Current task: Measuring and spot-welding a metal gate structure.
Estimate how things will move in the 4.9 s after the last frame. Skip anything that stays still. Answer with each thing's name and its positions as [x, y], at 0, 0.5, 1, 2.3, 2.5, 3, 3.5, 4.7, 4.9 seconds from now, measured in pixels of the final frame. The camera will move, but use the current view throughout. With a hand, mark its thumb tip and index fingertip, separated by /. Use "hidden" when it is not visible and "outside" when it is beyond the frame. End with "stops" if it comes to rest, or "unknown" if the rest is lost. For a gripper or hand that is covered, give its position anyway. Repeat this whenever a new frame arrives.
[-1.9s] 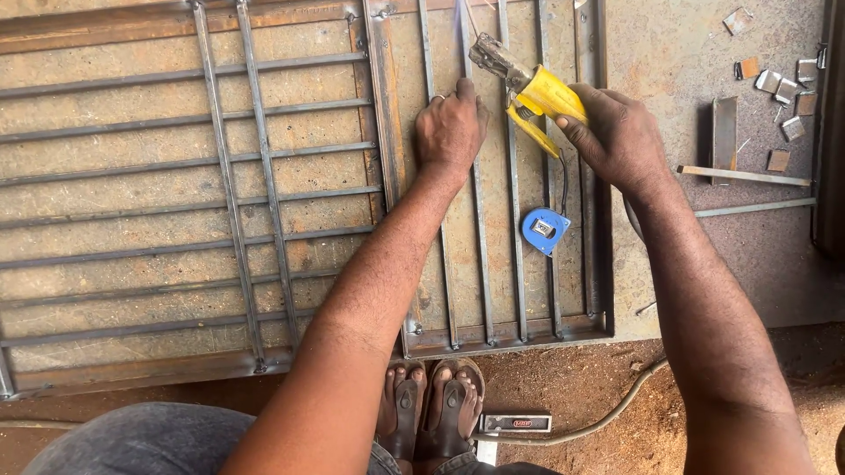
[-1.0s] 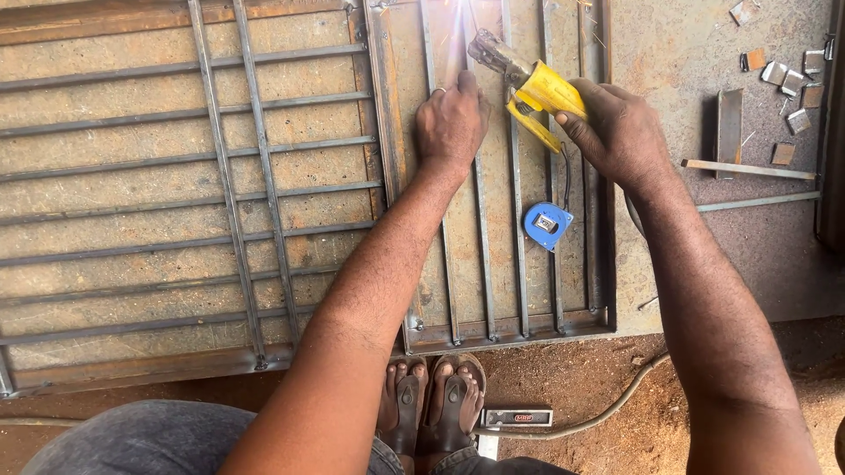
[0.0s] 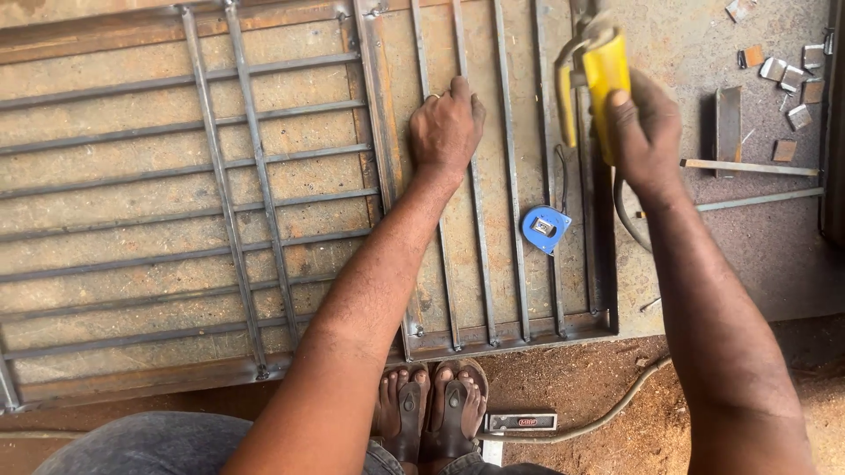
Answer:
yellow welding electrode holder: [603, 77] [745, 129] outside outside [798, 465] [771, 468] [715, 419] [661, 414] [633, 378]
blue tape measure: [544, 228] [544, 228] [538, 237] [309, 297] [299, 304] [270, 366] [283, 371] [307, 333] [294, 341]
left hand: [474, 97]/[455, 91] [476, 83]/[455, 75] [540, 258]/[548, 205] [356, 314]/[326, 265] [343, 316]/[310, 269] [311, 381]/[293, 343] [295, 388]/[303, 339] [314, 351]/[310, 321] [306, 355]/[297, 327]
right hand: [608, 93]/[605, 70] [713, 153]/[747, 125] outside outside/[828, 441] [780, 464]/[844, 433] [754, 472]/[791, 433] [724, 430]/[732, 408] [658, 448]/[683, 407] [608, 396]/[640, 382]

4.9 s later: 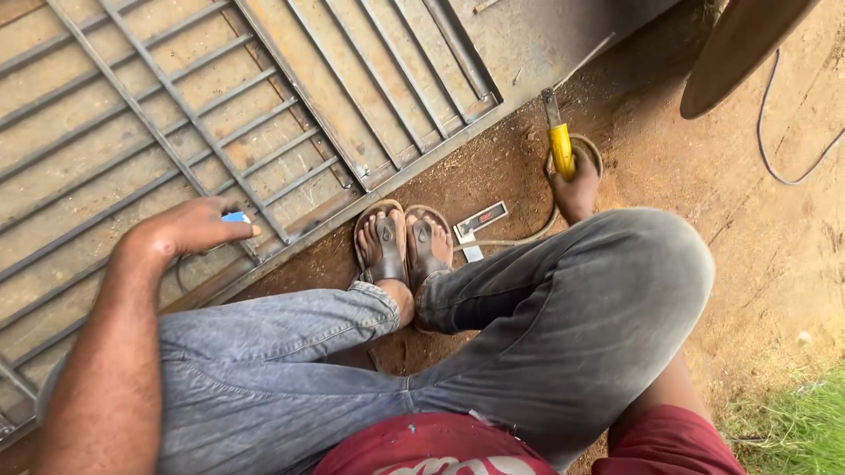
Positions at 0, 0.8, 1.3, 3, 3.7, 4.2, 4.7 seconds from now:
blue tape measure: [236, 222] [365, 210] [397, 215] [277, 162] [288, 164] stops
left hand: [255, 231]/[243, 223] [386, 221]/[378, 189] [426, 235]/[396, 181] [285, 162]/[287, 161] [294, 165]/[294, 161] stops
right hand: [554, 177]/[573, 150] [653, 114]/[654, 89] [420, 219]/[407, 173] unknown

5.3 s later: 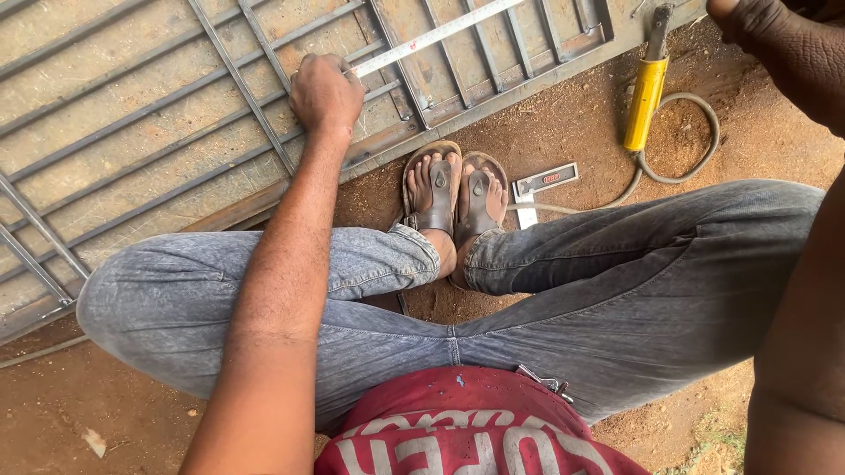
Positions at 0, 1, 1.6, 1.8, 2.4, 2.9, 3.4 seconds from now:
right hand: [719, 11]/[722, 37] [723, 17]/[720, 26] [709, 18]/[719, 21] [709, 17]/[717, 26] [705, 23]/[718, 33] [711, 27]/[719, 37] [713, 25]/[714, 37]

